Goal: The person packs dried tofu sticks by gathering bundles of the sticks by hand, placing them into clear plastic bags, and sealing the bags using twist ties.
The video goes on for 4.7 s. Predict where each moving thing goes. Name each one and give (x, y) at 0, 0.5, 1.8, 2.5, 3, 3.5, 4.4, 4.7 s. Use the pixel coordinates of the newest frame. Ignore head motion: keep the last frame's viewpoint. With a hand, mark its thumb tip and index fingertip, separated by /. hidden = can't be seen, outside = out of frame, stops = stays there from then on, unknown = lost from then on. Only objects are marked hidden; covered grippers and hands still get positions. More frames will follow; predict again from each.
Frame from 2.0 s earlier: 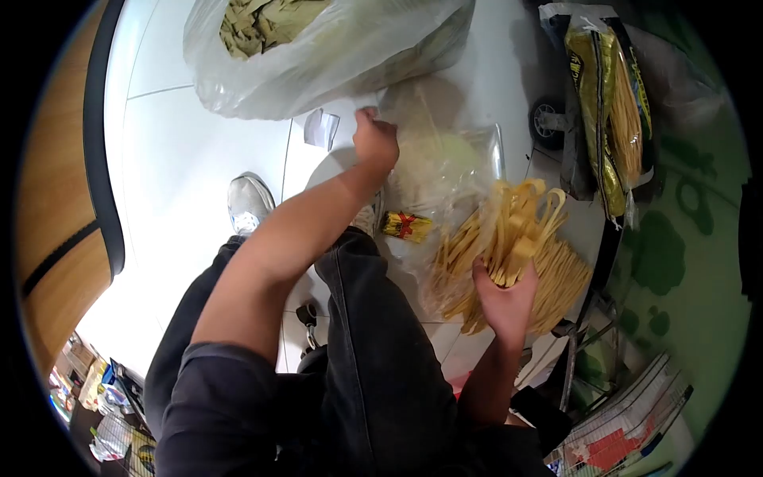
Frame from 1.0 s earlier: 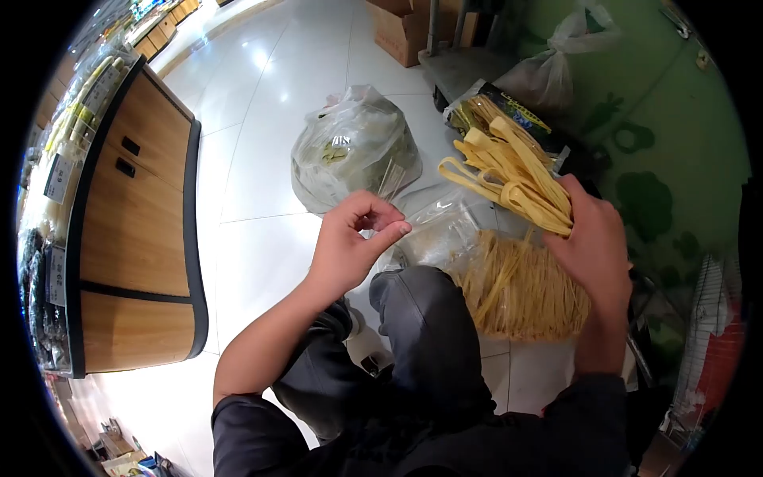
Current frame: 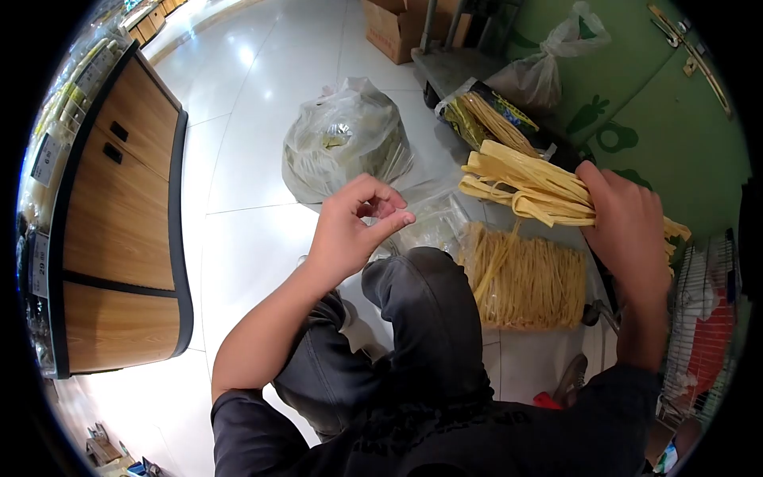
large bundle of dried tofu sticks: (566, 197) (564, 211) (542, 185) (536, 200) (536, 202) (541, 214) (536, 131) (479, 121)
clear plastic bag: (423, 212) (431, 221) (429, 241) (445, 267) (444, 267) (448, 258) (435, 234) (434, 239)
left hand: (408, 218)/(396, 210) (414, 235)/(407, 218) (408, 220)/(419, 189) (413, 238)/(453, 207) (392, 238)/(448, 224) (412, 239)/(425, 224) (430, 242)/(424, 166) (441, 229)/(419, 158)
right hand: (595, 204)/(590, 181) (582, 214)/(577, 198) (577, 191)/(561, 178) (571, 211)/(555, 198) (575, 213)/(557, 203) (566, 211)/(556, 205) (520, 162)/(512, 162) (492, 154)/(478, 149)

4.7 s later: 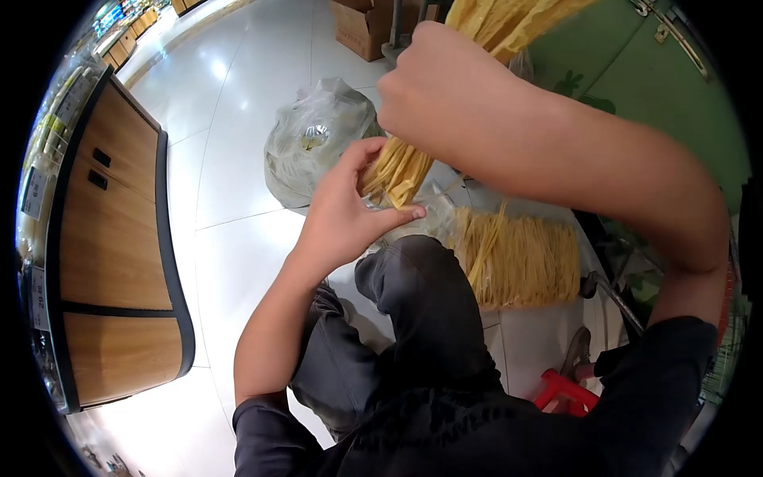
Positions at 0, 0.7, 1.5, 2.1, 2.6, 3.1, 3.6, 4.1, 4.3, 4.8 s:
large bundle of dried tofu sticks: (447, 101) (433, 62) (362, 76) (340, 117) (335, 147) (346, 199) (357, 211) (367, 189) (377, 186) (387, 197)
clear plastic bag: (417, 221) (376, 234) (360, 234) (354, 237) (349, 236) (352, 207) (352, 201) (365, 184) (376, 179) (387, 190)
left hand: (423, 210)/(394, 145) (398, 186)/(366, 126) (384, 193)/(361, 152) (378, 194)/(347, 139) (374, 182)/(338, 131) (360, 176)/(335, 136) (349, 194)/(327, 147) (342, 176)/(336, 170) (353, 166)/(347, 160) (367, 181)/(360, 175)
right hand: (464, 131)/(448, 127) (382, 138)/(391, 131) (312, 41)/outside (322, 137)/(322, 24) (355, 195)/(333, 86) (377, 174)/(371, 162) (374, 170)/(371, 165) (384, 162)/(380, 154) (399, 150)/(399, 136) (489, 237)/(498, 236)

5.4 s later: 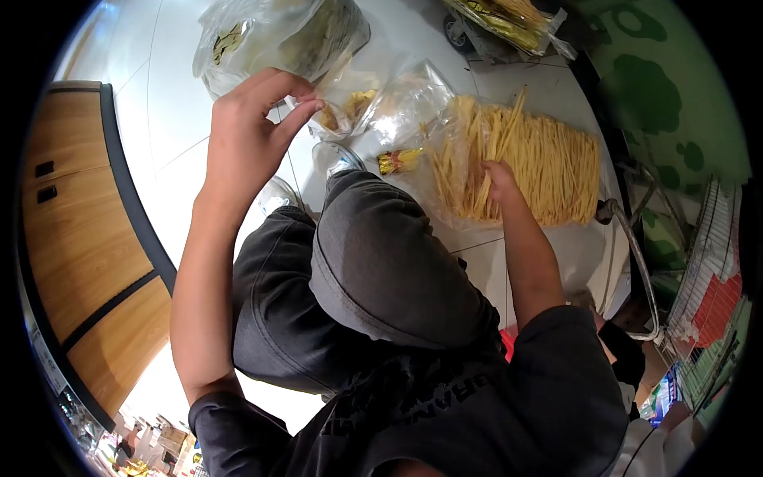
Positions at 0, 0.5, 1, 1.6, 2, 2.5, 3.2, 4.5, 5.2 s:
large bundle of dried tofu sticks: (343, 112) (346, 112) (349, 115) (355, 114) (352, 103) (332, 114) (295, 146) (290, 146) (268, 122)
clear plastic bag: (346, 101) (350, 101) (351, 107) (357, 100) (348, 96) (333, 107) (293, 138) (290, 137) (268, 122)
small bundle of dried tofu sticks: hidden hidden hidden hidden (487, 165) (501, 142) outside hidden hidden
left hand: (317, 103)/(303, 94) (317, 105)/(308, 97) (311, 102)/(304, 93) (310, 109)/(300, 100) (317, 105)/(311, 96) (306, 119)/(301, 114) (261, 112)/(273, 93) (262, 107)/(267, 78) (240, 98)/(236, 85)
right hand: (484, 159)/(483, 160) (489, 170)/(486, 173) (575, 222)/(575, 220) (498, 128)/(506, 132) (467, 166)/(479, 167) (488, 139)/(492, 134) outside (299, 112)/(297, 85) (294, 79)/(295, 68)

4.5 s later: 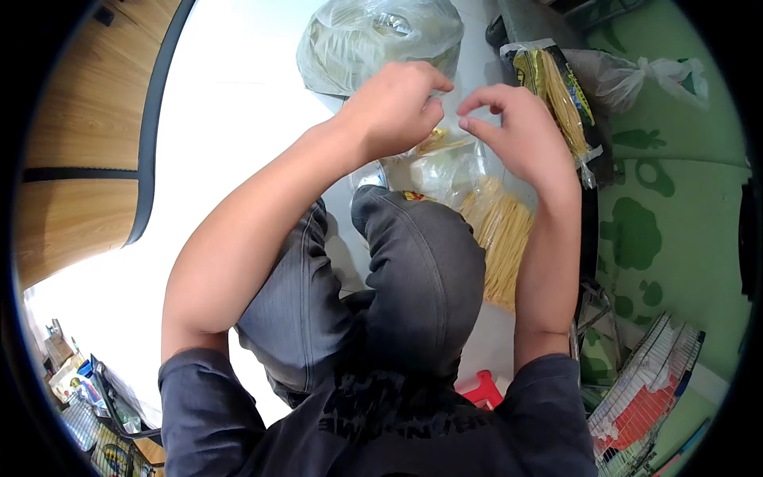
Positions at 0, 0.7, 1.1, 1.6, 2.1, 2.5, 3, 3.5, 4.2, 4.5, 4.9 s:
large bundle of dried tofu sticks: (427, 143) (426, 114) (454, 122) (425, 132) (426, 135) (414, 131) (385, 145) (381, 135) (395, 128) stops
clear plastic bag: (432, 137) (426, 114) (455, 116) (430, 132) (424, 134) (413, 133) (387, 140) (384, 131) (396, 126) (401, 131) (396, 134)
left hand: (435, 102)/(443, 84) (413, 79)/(418, 67) (424, 66)/(431, 56) (414, 80)/(415, 69) (414, 86)/(411, 81) (408, 93)/(408, 85) (398, 80)/(401, 76) (395, 74)/(392, 68) (403, 80)/(400, 71) (402, 83)/(399, 76) (400, 86)/(398, 80)
right hand: (462, 128)/(467, 108) (474, 105)/(477, 98) (503, 96)/(509, 77) (437, 73)/(435, 68) (428, 121)/(421, 110) (442, 118)/(433, 114) (420, 130)/(408, 117) (430, 118)/(421, 111) (432, 117)/(410, 110) (432, 125)/(417, 115) (427, 118)/(414, 104)

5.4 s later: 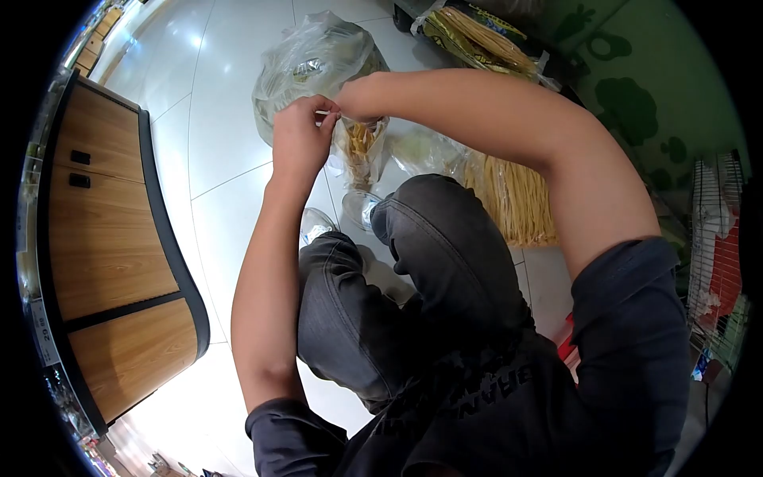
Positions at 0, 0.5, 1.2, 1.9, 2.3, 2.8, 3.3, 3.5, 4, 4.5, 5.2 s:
large bundle of dried tofu sticks: (359, 143) (360, 145) (338, 143) (329, 139) (318, 104) (322, 141) (315, 159) (329, 184) (344, 190) (344, 185) (332, 156)
clear plastic bag: (360, 143) (361, 148) (342, 133) (333, 138) (321, 100) (307, 124) (305, 145) (318, 171) (342, 181) (338, 170) (329, 147)
left hand: (336, 114)/(332, 110) (334, 114)/(331, 111) (309, 111)/(306, 112) (305, 127)/(302, 128) (275, 79)/(270, 82) (250, 81)/(261, 101) (294, 104)/(263, 77) (294, 108)/(291, 92) (365, 137)/(350, 97) (360, 108)/(367, 91) (341, 131)/(317, 78)
right hand: (375, 127)/(360, 118) (363, 122)/(361, 117) (376, 96)/(367, 53) (344, 104)/(341, 104) (351, 31)/(340, 39) (265, 38)/(263, 54) (242, 90)/(221, 85) (284, 24)/outside (334, 78)/(335, 74) (325, 40)/(334, 30) (331, 54)/(341, 44)

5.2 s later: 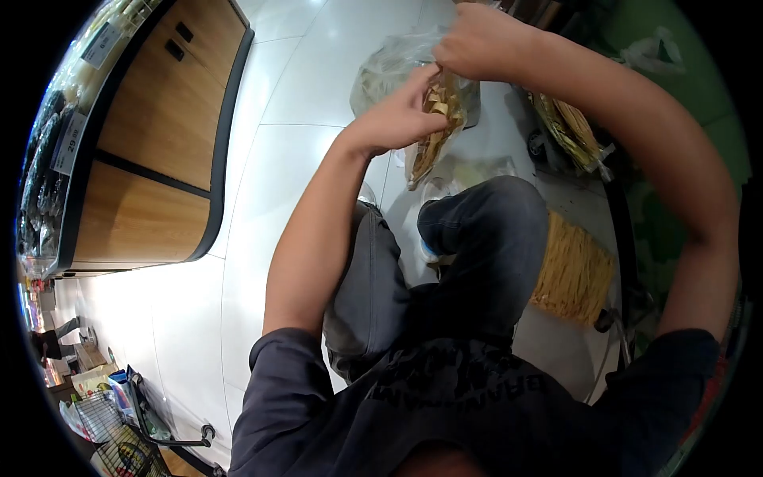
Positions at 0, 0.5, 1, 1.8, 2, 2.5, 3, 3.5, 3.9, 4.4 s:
large bundle of dried tofu sticks: (434, 131) (433, 122) (440, 153) (446, 122) (433, 153) (438, 154) (422, 128) (413, 108) (415, 112) (418, 117)
clear plastic bag: (435, 124) (433, 119) (441, 144) (455, 97) (437, 146) (440, 148) (422, 122) (412, 102) (415, 108) (417, 112)
left hand: (454, 115)/(451, 74) (455, 94)/(434, 60) (461, 111)/(459, 87) (478, 105)/(451, 66) (476, 111)/(456, 68) (466, 89)/(459, 68) (433, 79)/(437, 75) (408, 77)/(412, 76) (412, 93)/(415, 94) (416, 102)/(420, 99)
right hand: (466, 64)/(475, 61) (449, 56)/(446, 52) (464, 64)/(469, 66) (505, 74)/(505, 76) (507, 73)/(509, 68) (495, 66)/(497, 63) (445, 78)/(445, 74) (494, 76)/(491, 57) (452, 216)/(452, 212) (488, 224)/(490, 219)

